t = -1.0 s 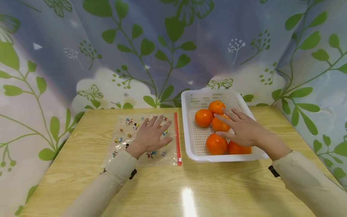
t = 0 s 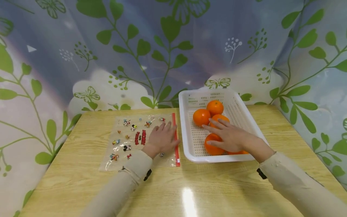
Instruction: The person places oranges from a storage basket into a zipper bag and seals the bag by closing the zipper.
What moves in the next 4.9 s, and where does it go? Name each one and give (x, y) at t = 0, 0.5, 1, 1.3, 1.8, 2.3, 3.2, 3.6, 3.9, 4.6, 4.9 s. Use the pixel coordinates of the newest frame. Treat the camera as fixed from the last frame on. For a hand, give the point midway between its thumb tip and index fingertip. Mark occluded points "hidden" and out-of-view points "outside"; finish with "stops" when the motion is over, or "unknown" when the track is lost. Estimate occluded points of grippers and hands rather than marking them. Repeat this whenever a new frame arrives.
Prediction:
clear cartoon-print zipper bag with red zip: (141, 140) (141, 140) (142, 140) (141, 140) (141, 139) (141, 133) (147, 128) (147, 129) (149, 126) stops
orange: (214, 145) (214, 145) (214, 145) (214, 145) (214, 144) (214, 143) (197, 111) (174, 101) (170, 106) (170, 116) (172, 115)
left hand: (179, 131) (177, 134) (174, 135) (173, 137) (171, 129) (162, 114) (159, 106) (160, 109) (158, 103) stops
right hand: (204, 133) (205, 134) (206, 135) (207, 139) (209, 142) (209, 141) (195, 109) (175, 99) (171, 103) (169, 115) (170, 115)

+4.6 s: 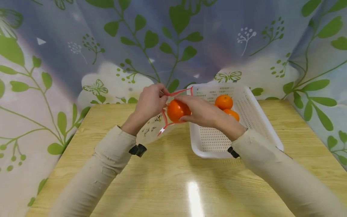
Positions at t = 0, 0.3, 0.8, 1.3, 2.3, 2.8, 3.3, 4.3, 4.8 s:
clear cartoon-print zipper bag with red zip: (157, 121) (157, 121) (158, 124) (157, 124) (157, 122) (160, 122) (162, 123) stops
orange: (178, 111) (180, 110) (181, 109) (180, 110) (147, 126) (149, 126) stops
left hand: (169, 98) (167, 96) (168, 99) (170, 98) (165, 94) (170, 96) (174, 97) (178, 101) (176, 100)
right hand: (177, 110) (178, 109) (178, 109) (176, 109) (201, 98) (230, 115) (238, 137) (238, 141) (238, 141)

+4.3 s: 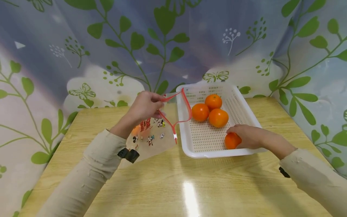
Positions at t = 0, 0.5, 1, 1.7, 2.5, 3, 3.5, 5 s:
orange: (235, 140) (234, 140) (231, 133) (205, 106) (174, 106) (173, 117) (164, 122) (140, 143)
right hand: (227, 140) (227, 139) (225, 133) (204, 105) (175, 102) (172, 113) (164, 118) (210, 104)

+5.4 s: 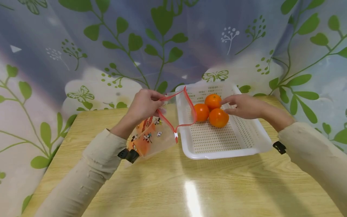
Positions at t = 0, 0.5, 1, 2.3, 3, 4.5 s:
orange: (219, 118) (219, 118) (216, 118) (218, 120) (218, 104) (182, 113)
right hand: (219, 109) (216, 114) (211, 117) (212, 120) (214, 103) (182, 113)

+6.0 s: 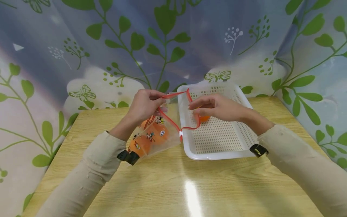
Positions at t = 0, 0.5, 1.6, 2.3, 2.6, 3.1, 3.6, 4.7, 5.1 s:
orange: (203, 115) (203, 115) (201, 113) (203, 114) (204, 116) (204, 116) (206, 105) (185, 106) (183, 107)
right hand: (192, 110) (209, 101) (195, 110) (196, 113) (198, 113) (199, 113) (203, 103) (184, 109) (182, 109)

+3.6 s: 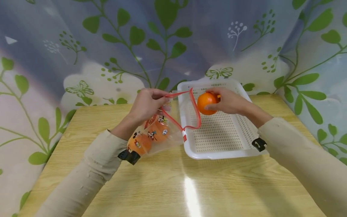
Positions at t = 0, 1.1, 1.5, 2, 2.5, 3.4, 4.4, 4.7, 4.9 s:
orange: (151, 122) (146, 118) stops
orange: (208, 103) (186, 104) (184, 105) (181, 104) (171, 123) stops
right hand: (204, 100) (184, 107) (182, 107) (179, 106) (187, 104) (214, 96) (209, 100) stops

